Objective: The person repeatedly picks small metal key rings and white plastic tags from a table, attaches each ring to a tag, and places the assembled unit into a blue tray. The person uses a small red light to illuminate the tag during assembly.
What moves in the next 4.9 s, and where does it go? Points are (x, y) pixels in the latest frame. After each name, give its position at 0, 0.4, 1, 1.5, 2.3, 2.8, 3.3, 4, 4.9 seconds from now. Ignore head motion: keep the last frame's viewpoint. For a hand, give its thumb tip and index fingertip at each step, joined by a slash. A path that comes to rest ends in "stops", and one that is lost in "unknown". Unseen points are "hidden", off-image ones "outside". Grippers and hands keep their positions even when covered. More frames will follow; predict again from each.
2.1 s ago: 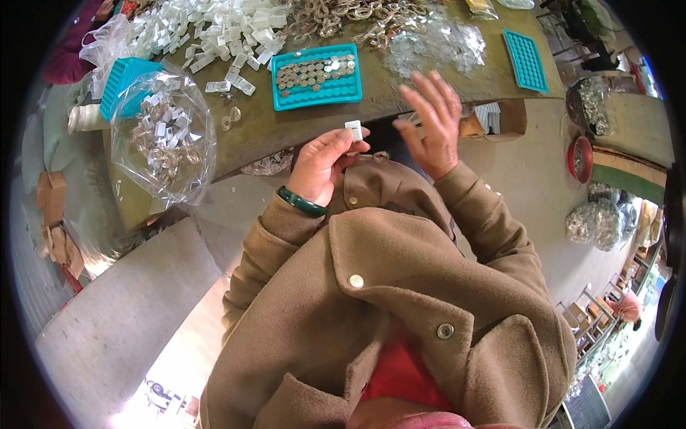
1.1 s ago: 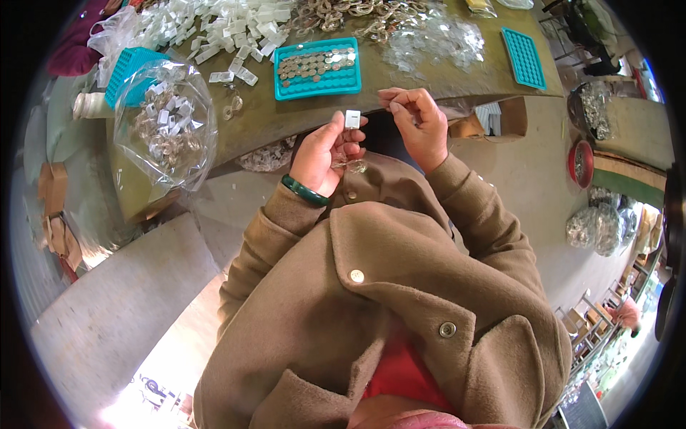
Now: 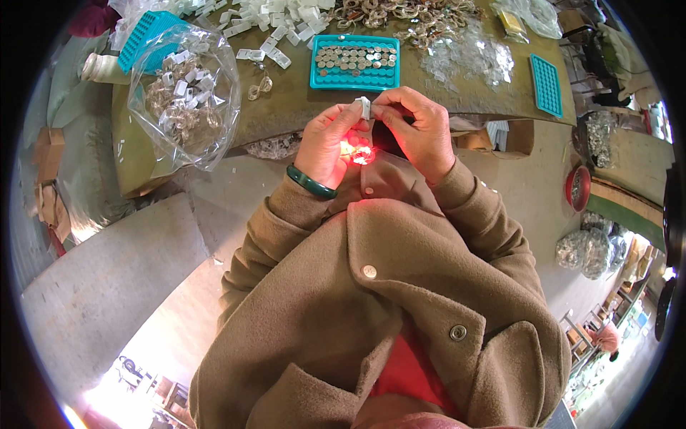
white plastic case with coiled LED wire: (363, 108) (366, 109) (356, 111) (245, 102) hidden hidden hidden hidden hidden
coiled LED wire with small circuit board: (259, 88) (259, 88) (259, 88) (259, 88) (276, 91) (283, 97) (313, 110) (344, 86) (354, 129)
white hinged plastic case: (279, 58) (279, 58) (279, 58) (279, 58) (279, 58) (279, 58) (279, 58) (279, 58) (308, 104)
left hand: (355, 103)/(360, 113) (357, 104)/(363, 116) (350, 107)/(353, 119) (219, 104)/(247, 87) (269, 94)/(264, 80) (271, 90)/(277, 91) (304, 103)/(302, 100) (325, 101)/(329, 95) (325, 105)/(320, 90)
right hand: (381, 110)/(381, 104) (380, 110)/(377, 104) (367, 107)/(364, 102) (266, 66)/(264, 60) (277, 64)/(271, 61) (269, 72)/(270, 67) (309, 93)/(312, 92) (348, 74)/(352, 72) (337, 92)/(340, 95)

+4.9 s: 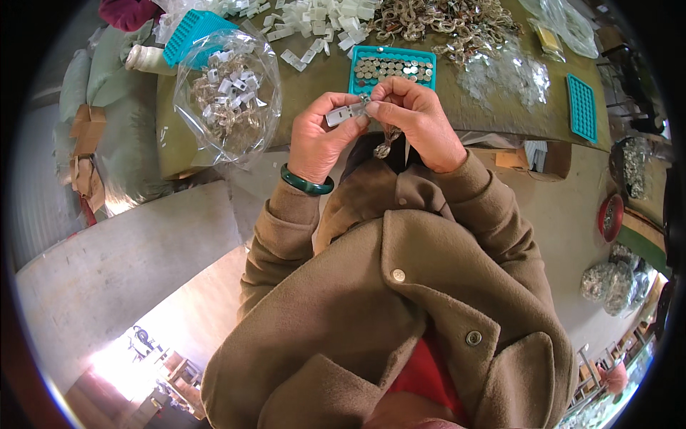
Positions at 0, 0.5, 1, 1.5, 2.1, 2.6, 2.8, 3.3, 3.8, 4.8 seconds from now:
coiled LED wire with small circuit board: (386, 142) (381, 154) (371, 154) (382, 149) (383, 134) (405, 123) (413, 127) (407, 125) stops
white hinged plastic case: (345, 114) (352, 105) (362, 90) (357, 97) (353, 99) (385, 99) (393, 106) (392, 93) (399, 92) (390, 94)
left hand: (361, 116)/(357, 101) (354, 117)/(357, 101) (358, 108)/(355, 89) (360, 104)/(362, 99) (336, 103)/(351, 92) (380, 111)/(389, 108) (392, 118)/(399, 115) (390, 106)/(399, 104) (396, 110)/(403, 102) (383, 104)/(392, 104)
right hand: (372, 105)/(375, 107) (378, 105)/(378, 113) (371, 112)/(377, 112) (376, 118)/(376, 109) (375, 113)/(383, 104) (446, 84)/(447, 81) (431, 80)/(432, 75) (426, 84)/(422, 76) (410, 107)/(410, 98) (419, 84)/(418, 79)

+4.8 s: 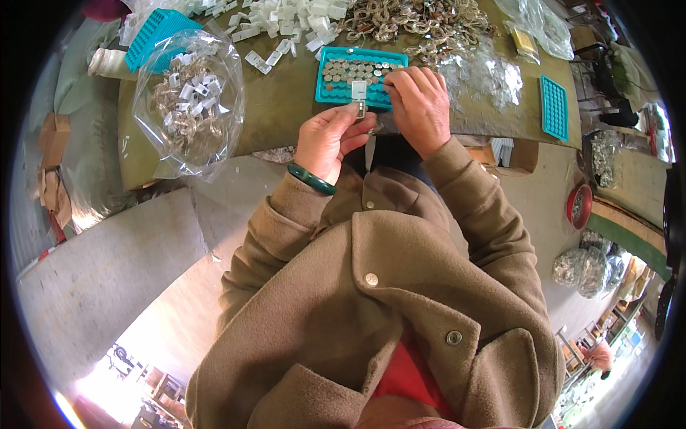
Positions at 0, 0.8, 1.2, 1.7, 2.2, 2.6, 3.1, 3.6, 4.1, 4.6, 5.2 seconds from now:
coiled LED wire with small circuit board: (374, 129) hidden hidden hidden (390, 165) (398, 160) (404, 167) (402, 177) (404, 176) (405, 178) (401, 181)
white hinged plastic case: (359, 98) (374, 109) (376, 106) (383, 122) (388, 130) (395, 129) (401, 141) (410, 139) (412, 139) (414, 141) (413, 145)
left hand: (352, 108)/(361, 108) (370, 127)/(371, 109) (367, 124)/(376, 118) (364, 127)/(374, 123) (373, 125)/(388, 127) (375, 126)/(393, 128) (384, 131)/(397, 142) (407, 140)/(417, 145) stops
right hand: (390, 87)/(389, 81) (384, 117)/(387, 111) (380, 111)/(378, 119) (389, 116)/(372, 117) (392, 143)/(383, 115) (405, 127)/(385, 119) (405, 150)/(404, 130) (460, 123)/(469, 104) (460, 136)/(465, 123) (463, 110)/(463, 105) (456, 135)/(460, 129)

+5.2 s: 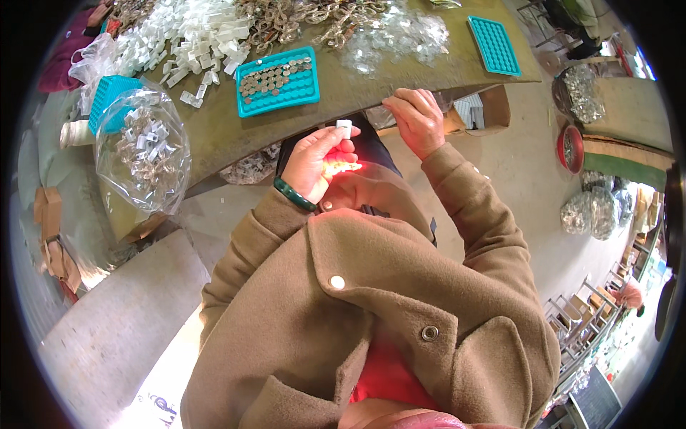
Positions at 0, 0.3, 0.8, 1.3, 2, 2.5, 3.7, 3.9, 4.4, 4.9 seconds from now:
coiled LED wire with small circuit board: (342, 167) (340, 159) (338, 156) (329, 151) (315, 144) (318, 127) (297, 159) (296, 169) hidden hidden
white hinged plastic case: (344, 129) (339, 120) (326, 124) (318, 112) (300, 130) hidden (269, 127) (274, 142) (286, 152) hidden
coiled LED wire with small circuit board: hidden hidden hidden hidden (330, 35) (325, 18) (313, 111) (305, 135) (309, 141) (309, 152)
left hand: (335, 127)/(354, 129) (322, 119)/(345, 121) (315, 120)/(332, 126) (317, 113)/(324, 118) (304, 106)/(320, 109) (302, 73)/(315, 68) (252, 95)/(282, 87) (263, 102)/(293, 100) (288, 112)/(306, 118) (294, 118)/(301, 130)
right hand: (390, 105)/(390, 98) (368, 108)/(364, 102) (337, 120)/(334, 117) (331, 112)/(328, 105) (334, 29)/(328, 25) (319, 14)/(323, 13) (311, 112)/(309, 113) (307, 133)/(305, 134) (309, 120)/(298, 110) (311, 129)/(294, 109)

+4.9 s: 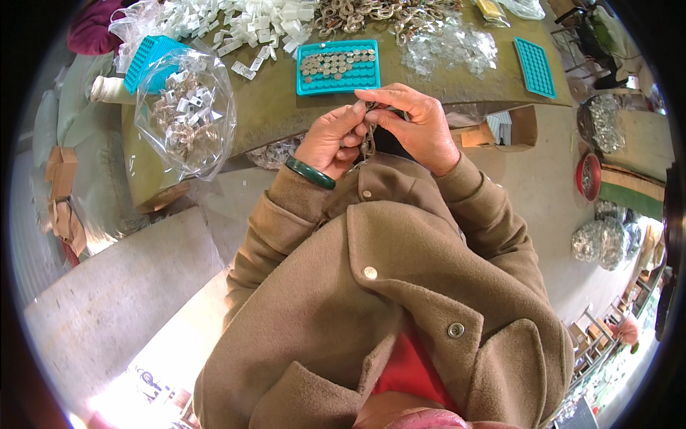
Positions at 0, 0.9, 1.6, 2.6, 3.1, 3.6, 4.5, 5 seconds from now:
coiled LED wire with small circuit board: hidden hidden hidden (322, 139) (314, 148) (325, 152) (342, 157) (287, 153)
white hinged plastic case: hidden hidden hidden hidden hidden hidden (309, 138) (278, 140)
white hinged plastic case: (259, 60) (259, 60) (259, 60) (297, 90) (309, 85) (327, 78) (321, 92) (284, 97)
coiled LED wire with small circuit board: (368, 137) (361, 110) (339, 110) (345, 125) (354, 133) (363, 129) (327, 124) (312, 122)
left hand: (357, 103)/(360, 116) (358, 111)/(357, 112) (270, 77)/(269, 73) (301, 87)/(306, 85) (317, 100)/(315, 80) (328, 100)/(323, 79) (307, 98)/(323, 90) (284, 107)/(290, 103)
right hand: (373, 116)/(360, 94) (366, 112)/(368, 110) (353, 82)/(356, 83) (324, 87)/(328, 89) (335, 90)/(333, 94) (339, 98)/(340, 99) (352, 104)/(354, 97) (393, 65)/(393, 60)

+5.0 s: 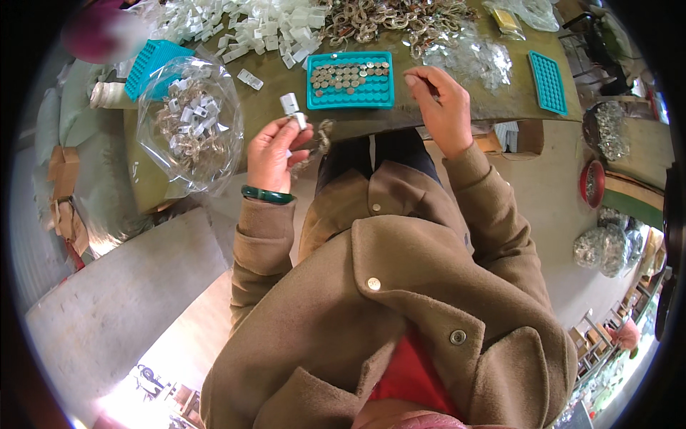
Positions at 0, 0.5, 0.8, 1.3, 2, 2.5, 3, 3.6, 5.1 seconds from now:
coiled LED wire with small circuit board: (297, 168) hidden hidden hidden (366, 156) (364, 154) (358, 159) (350, 152) hidden
white hinged plastic case: (294, 110) (292, 102) (303, 95) (304, 88) (372, 90) (378, 89) (370, 95) (353, 89) (367, 100)
coiled LED wire with small circuit board: (323, 136) (324, 132) (332, 127) (340, 117) (400, 130) (391, 136) (378, 141) (371, 133) (362, 165)
left hand: (293, 121)/(299, 116) (297, 110)/(299, 108) (307, 103)/(309, 102) (306, 96)/(311, 97) (371, 104)/(380, 100) (375, 103)/(381, 97) (364, 108)/(370, 101) (348, 99)/(356, 98) (361, 116)/(367, 106)
right hand: (408, 81)/(408, 74) (386, 77)/(388, 72) (397, 70)/(399, 65) (413, 55)/(413, 51) (415, 65)/(412, 60) (394, 98)/(400, 88) (381, 108)/(379, 103) (382, 72)/(378, 64) (372, 100)/(379, 98)

